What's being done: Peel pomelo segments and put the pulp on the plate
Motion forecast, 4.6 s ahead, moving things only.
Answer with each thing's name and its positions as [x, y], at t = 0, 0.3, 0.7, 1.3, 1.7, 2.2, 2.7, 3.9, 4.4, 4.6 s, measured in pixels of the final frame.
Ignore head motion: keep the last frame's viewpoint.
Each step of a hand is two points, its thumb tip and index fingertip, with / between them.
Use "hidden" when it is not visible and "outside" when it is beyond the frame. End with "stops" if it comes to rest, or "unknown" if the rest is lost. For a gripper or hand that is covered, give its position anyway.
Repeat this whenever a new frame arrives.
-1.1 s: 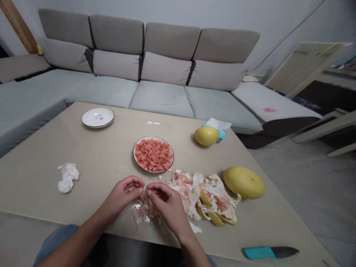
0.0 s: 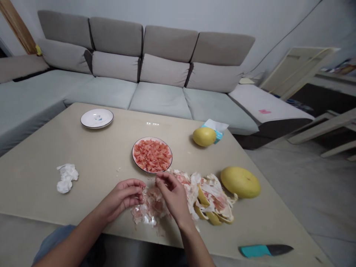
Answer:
pink pomelo segment: [140, 194] [140, 194] [144, 193] [143, 194] [143, 189] [137, 192] [145, 159] hidden hidden hidden
left hand: [144, 189]/[145, 187] [144, 188]/[145, 186] [146, 190]/[147, 186] [146, 192]/[146, 189] [142, 181]/[146, 182] [139, 180]/[141, 184] [146, 151]/[149, 152] [166, 157]/[169, 155] [156, 136]/[155, 134] [160, 147]/[161, 142]
right hand: [157, 176]/[156, 174] [158, 173]/[154, 165] [146, 189]/[142, 187] [149, 188]/[149, 192] [149, 189]/[143, 185] [155, 186]/[148, 183] [144, 199]/[141, 201] [142, 206]/[140, 206] stops

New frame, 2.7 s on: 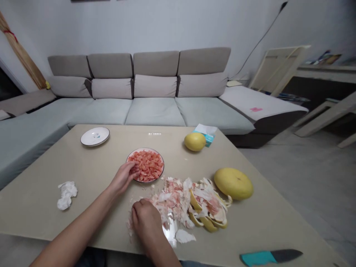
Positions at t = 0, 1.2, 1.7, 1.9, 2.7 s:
left hand: [136, 163]/[139, 163] [155, 166]/[157, 164] [146, 148]/[146, 145] [150, 157]/[151, 153] [130, 158]/[129, 157]
right hand: [136, 209]/[134, 212] [135, 216]/[133, 217] [134, 218]/[134, 217] stops

